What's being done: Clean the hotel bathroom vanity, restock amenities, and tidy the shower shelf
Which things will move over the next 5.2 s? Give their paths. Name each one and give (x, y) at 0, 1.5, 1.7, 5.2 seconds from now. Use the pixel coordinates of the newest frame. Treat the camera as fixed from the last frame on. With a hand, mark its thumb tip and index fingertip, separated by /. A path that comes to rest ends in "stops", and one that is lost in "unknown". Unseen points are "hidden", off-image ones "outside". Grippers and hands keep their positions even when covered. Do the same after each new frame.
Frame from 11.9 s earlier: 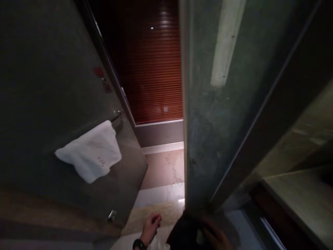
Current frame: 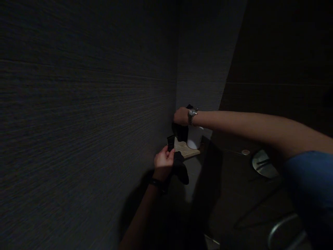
small black toiletry tube: hidden (179, 140) (179, 141) (168, 168)
small black amenity packet: (184, 134) (184, 134) (184, 134) (188, 148)
left hand: (173, 149)/(172, 152) (184, 167)/(176, 160) (182, 168)/(176, 162) (179, 161)/(183, 163)

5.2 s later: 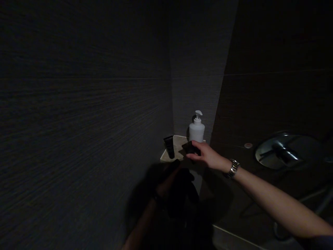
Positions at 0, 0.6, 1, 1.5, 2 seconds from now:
small black toiletry tube: (171, 169) (163, 191) (173, 222) (183, 224) (191, 226)
small black amenity packet: (190, 148) (193, 172) (187, 214) (198, 212) (206, 211)
left hand: (182, 163)/(186, 164) (183, 185)/(184, 181) (200, 218)/(199, 224) outside outside/(205, 224)
right hand: (187, 157)/(186, 152) (189, 175)/(186, 172) (193, 211)/(182, 201) outside (200, 222)/(194, 202)

